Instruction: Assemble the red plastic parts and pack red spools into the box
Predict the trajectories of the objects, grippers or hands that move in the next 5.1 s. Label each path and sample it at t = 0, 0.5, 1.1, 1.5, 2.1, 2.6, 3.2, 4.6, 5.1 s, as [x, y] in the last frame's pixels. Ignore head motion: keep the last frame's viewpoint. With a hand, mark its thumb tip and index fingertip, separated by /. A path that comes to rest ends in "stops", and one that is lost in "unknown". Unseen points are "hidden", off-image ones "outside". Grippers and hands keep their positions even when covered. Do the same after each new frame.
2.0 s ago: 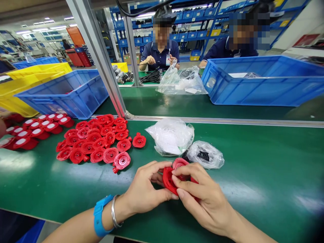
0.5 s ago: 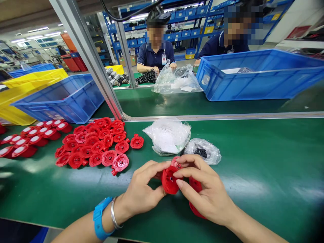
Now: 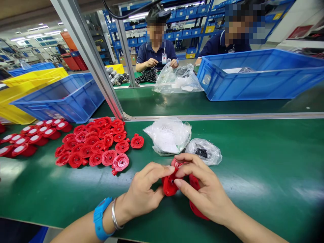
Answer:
red plastic round housing with spout: [170, 183] [170, 186] [171, 177] [173, 179] [172, 182] [174, 179] [173, 180] stops
left hand: [165, 183]/[174, 170] [167, 185]/[175, 172] [177, 196]/[171, 163] [177, 196]/[174, 166] [178, 200]/[174, 172] [176, 197]/[173, 167] stops
right hand: [179, 181]/[178, 179] [174, 178]/[177, 174] [181, 177]/[176, 172] [185, 181]/[175, 175] [183, 194]/[173, 182] [182, 192]/[175, 176] [182, 192]/[174, 177] [179, 191]/[174, 178] [179, 189]/[174, 177]

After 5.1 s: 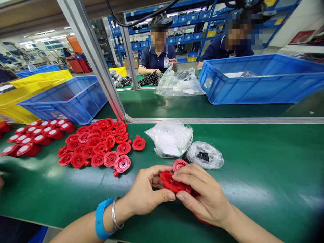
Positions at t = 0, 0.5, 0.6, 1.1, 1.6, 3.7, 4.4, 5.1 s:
red plastic round housing with spout: [174, 182] [171, 183] [170, 183] [140, 161] hidden [131, 157] stops
red plastic round housing with spout: [180, 165] [180, 165] [180, 165] [180, 165] [180, 165] [169, 172] [169, 171] [172, 182]
left hand: [179, 199]/[174, 171] [180, 205]/[173, 173] [179, 203]/[172, 172] [131, 169]/[137, 160] [139, 157]/[143, 151] [180, 191]/[167, 168] [168, 180]/[170, 177] [172, 190]/[170, 170]
right hand: [181, 192]/[176, 179] [179, 192]/[171, 183] [178, 192]/[170, 182] [194, 175]/[190, 168] [194, 190]/[187, 171] [183, 183]/[179, 181] [183, 176]/[177, 176] [182, 181]/[176, 180]

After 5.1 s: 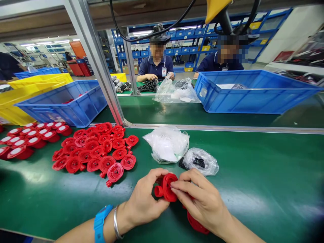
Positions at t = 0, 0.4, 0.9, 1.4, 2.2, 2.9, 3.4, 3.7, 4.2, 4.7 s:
left hand: [169, 196]/[168, 175] [166, 197]/[170, 177] [177, 199]/[167, 175] [175, 199]/[168, 178] [175, 196]/[166, 173] [175, 197]/[169, 175] [172, 198]/[169, 176] [173, 197]/[169, 175] [172, 195]/[166, 174] [171, 198]/[166, 176]
right hand: [179, 186]/[172, 185] [180, 189]/[172, 188] [187, 189]/[178, 184] [180, 197]/[176, 206] [198, 163]/[198, 169] [181, 188]/[176, 187] [177, 188]/[172, 187] [176, 186]/[174, 186] [178, 190]/[170, 187] [178, 193]/[169, 187]

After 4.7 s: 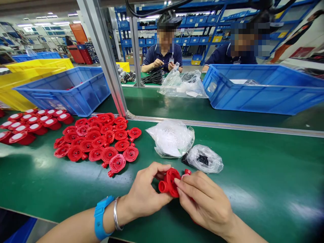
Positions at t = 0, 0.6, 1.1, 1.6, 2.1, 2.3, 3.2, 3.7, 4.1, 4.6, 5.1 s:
red plastic round housing with spout: [172, 183] [174, 184] [174, 186] [177, 184] [176, 182] [177, 188] [139, 142] [139, 145] stops
red plastic round housing with spout: [196, 192] [196, 192] [196, 192] [196, 192] [196, 192] [196, 192] [196, 192] [178, 185] [176, 188] [166, 174] [165, 177]
left hand: [176, 192]/[171, 171] [171, 190]/[172, 170] [170, 189]/[177, 176] [182, 199]/[170, 172] [185, 203]/[168, 173] [183, 203]/[171, 176] [140, 148]/[139, 137] [182, 212]/[179, 170] [176, 202]/[179, 182] [169, 180]/[169, 162] [169, 185]/[170, 163]
right hand: [182, 189]/[175, 182] [186, 184]/[178, 181] [179, 183]/[178, 173] [181, 179]/[184, 182] [182, 174]/[183, 184] [177, 179]/[181, 184] [195, 172]/[193, 167] [185, 182]/[182, 170] [174, 145]/[173, 146] [175, 139]/[173, 141] [179, 177]/[171, 173]

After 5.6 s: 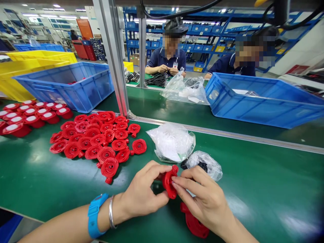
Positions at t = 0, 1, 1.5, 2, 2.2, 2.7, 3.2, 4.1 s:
left hand: [167, 192]/[174, 169] [173, 196]/[170, 171] [174, 197]/[171, 171] [175, 196]/[168, 170] [176, 197]/[169, 170] [174, 197]/[176, 171] [171, 196]/[174, 170] [170, 195]/[174, 169]
right hand: [179, 182]/[173, 179] [184, 191]/[173, 181] [185, 189]/[176, 189] [203, 163]/[203, 169] [202, 164]/[202, 169] [201, 172]/[198, 171] [181, 184]/[177, 184] [181, 187]/[176, 184]

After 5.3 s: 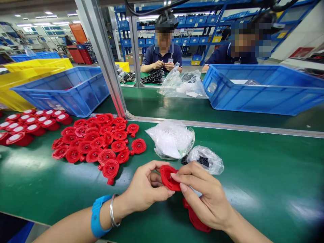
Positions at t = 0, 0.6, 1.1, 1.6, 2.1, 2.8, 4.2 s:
red plastic round housing with spout: [170, 178] [171, 178] [173, 181] [173, 183] [171, 175] [173, 185] [169, 186]
left hand: [174, 195]/[168, 168] [169, 185]/[171, 164] [166, 184]/[174, 171] [169, 187]/[173, 171] [177, 190]/[167, 169] [173, 194]/[172, 172] [175, 199]/[177, 168]
right hand: [186, 183]/[172, 178] [183, 176]/[181, 169] [178, 179]/[172, 161] [174, 179]/[177, 175] [177, 165]/[168, 165] [173, 179]/[171, 173] [168, 180]/[165, 175]

